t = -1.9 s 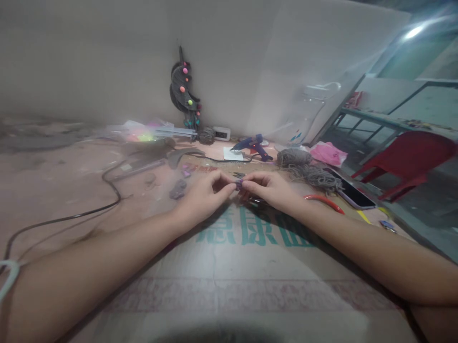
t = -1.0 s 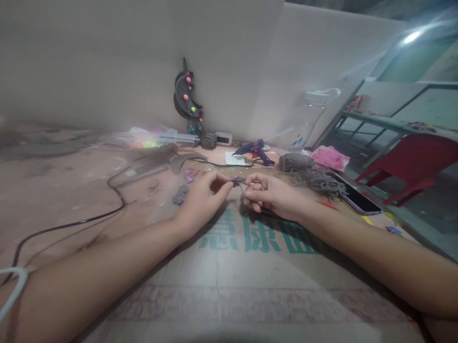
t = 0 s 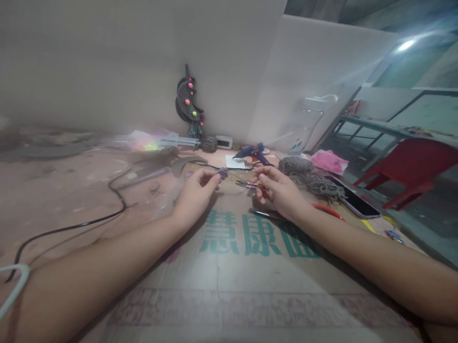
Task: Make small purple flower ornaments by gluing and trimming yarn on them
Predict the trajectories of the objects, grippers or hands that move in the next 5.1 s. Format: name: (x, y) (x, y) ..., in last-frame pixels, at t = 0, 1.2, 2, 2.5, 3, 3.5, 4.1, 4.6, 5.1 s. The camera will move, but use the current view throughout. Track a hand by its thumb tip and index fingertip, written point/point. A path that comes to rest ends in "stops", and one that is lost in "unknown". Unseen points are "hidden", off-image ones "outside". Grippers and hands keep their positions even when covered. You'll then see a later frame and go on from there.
small purple flower ornament with gray yarn: (223, 173) (235, 183) (243, 195) (243, 192) (241, 190) (243, 196) stops
left hand: (221, 175)/(217, 179) (231, 185)/(228, 188) (239, 195)/(235, 199) (242, 195)/(240, 195) (240, 193)/(236, 195) (243, 199)/(242, 199) stops
right hand: (256, 176)/(258, 173) (242, 196)/(242, 180) (248, 186)/(251, 190) (246, 189)/(248, 195) (248, 192)/(247, 195) (247, 192)/(248, 194) (244, 194)/(245, 195) (243, 192)/(241, 186) (241, 192)/(247, 194)

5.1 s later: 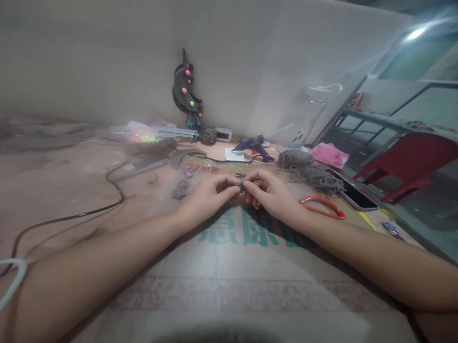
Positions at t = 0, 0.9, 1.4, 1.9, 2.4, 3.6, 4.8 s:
left hand: (242, 189)/(241, 192) (241, 188)/(238, 192) (242, 188)/(240, 189) (239, 186)/(238, 187) (240, 186)/(238, 191) (238, 183)/(234, 187) (234, 181)/(231, 188)
right hand: (240, 183)/(246, 186) (240, 186)/(243, 187) (241, 186)/(244, 187) (241, 185)/(243, 188) (240, 187)/(241, 191) (242, 185)/(242, 189) (264, 154)/(264, 143)

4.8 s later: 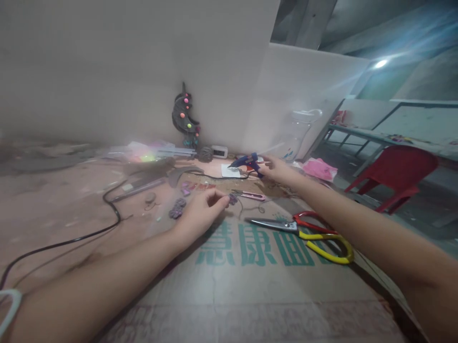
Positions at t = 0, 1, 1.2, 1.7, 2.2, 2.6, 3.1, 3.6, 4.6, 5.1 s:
blue hot glue gun: (248, 161) (279, 178) (279, 193) (274, 205) (272, 207) (272, 207) (272, 207) (272, 207) (278, 189) (256, 153)
right hand: (258, 171)/(258, 160) (267, 191)/(266, 193) (266, 202)/(269, 206) (262, 212)/(262, 207) (260, 214)/(255, 202) (259, 213)/(256, 204) (259, 213)/(256, 203) (260, 213)/(262, 208) (273, 197)/(266, 206) (252, 161)/(257, 162)

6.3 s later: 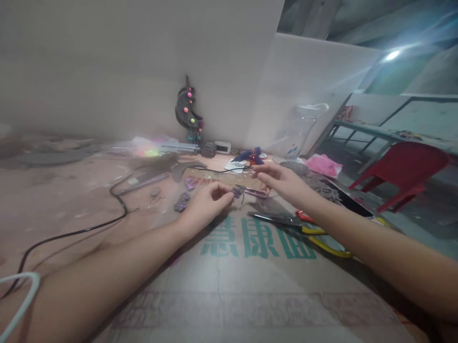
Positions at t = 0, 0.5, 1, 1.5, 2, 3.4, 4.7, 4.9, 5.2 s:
small purple flower ornament with gray yarn: (237, 192) (236, 193) (237, 193) (239, 197) (238, 199) (240, 196) (240, 199) (239, 201) (240, 203)
left hand: (235, 195)/(230, 198) (234, 195)/(228, 198) (236, 199)/(231, 200) (239, 197)/(234, 200) (238, 196)/(232, 203) (226, 189)/(225, 201) (237, 202)/(234, 207) (237, 203)/(235, 209) (239, 206)/(235, 211)
right hand: (256, 175)/(253, 172) (238, 195)/(235, 189) (238, 193)/(241, 196) (237, 195)/(243, 199) (236, 198)/(241, 202) (238, 195)/(243, 198) (241, 193)/(241, 194) (239, 197)/(239, 199) (239, 198)/(241, 202)

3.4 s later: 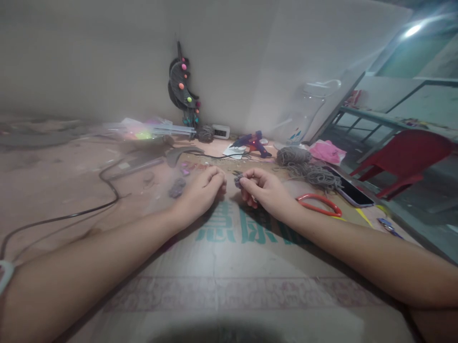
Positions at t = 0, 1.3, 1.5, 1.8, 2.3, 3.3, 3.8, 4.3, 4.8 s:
left hand: (224, 174)/(223, 187) (235, 187)/(233, 193) (236, 189)/(233, 195) (237, 191)/(234, 197) (233, 185)/(229, 191) stops
right hand: (237, 180)/(242, 183) (240, 178)/(240, 180) (238, 183)/(238, 185) (238, 184)/(240, 188) (257, 159)/(250, 168) (250, 175)/(250, 171) (249, 179)/(251, 177) (248, 174)/(246, 169) (248, 177)/(245, 172)

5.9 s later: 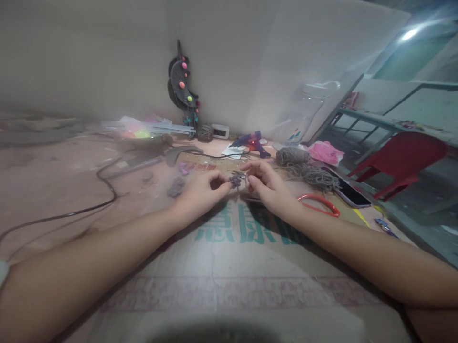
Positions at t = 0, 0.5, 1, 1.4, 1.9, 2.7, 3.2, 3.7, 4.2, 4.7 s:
small purple flower ornament with gray yarn: (235, 181) (236, 183) (236, 184) (237, 183) (237, 185) (236, 179) (230, 174) stops
pink thread snips: (242, 174) (242, 174) (242, 174) (242, 174) (242, 174) (246, 175) (248, 176) (251, 165) (252, 167) (268, 174)
left hand: (231, 184)/(228, 190) (232, 186)/(229, 190) (233, 185)/(230, 190) (237, 185)/(235, 187) (235, 186)/(233, 191) (232, 180)/(228, 184) (229, 175)/(224, 180) (228, 175)/(225, 179) (228, 169)/(221, 174) (229, 172)/(223, 177)
right hand: (248, 178)/(243, 172) (246, 173)/(244, 183) (237, 185)/(237, 185) (239, 186)/(240, 189) (239, 186)/(239, 187) (243, 175)/(242, 177) (252, 177)/(248, 171) (257, 169)/(251, 169) (257, 171)/(247, 162) (249, 179)/(251, 171)

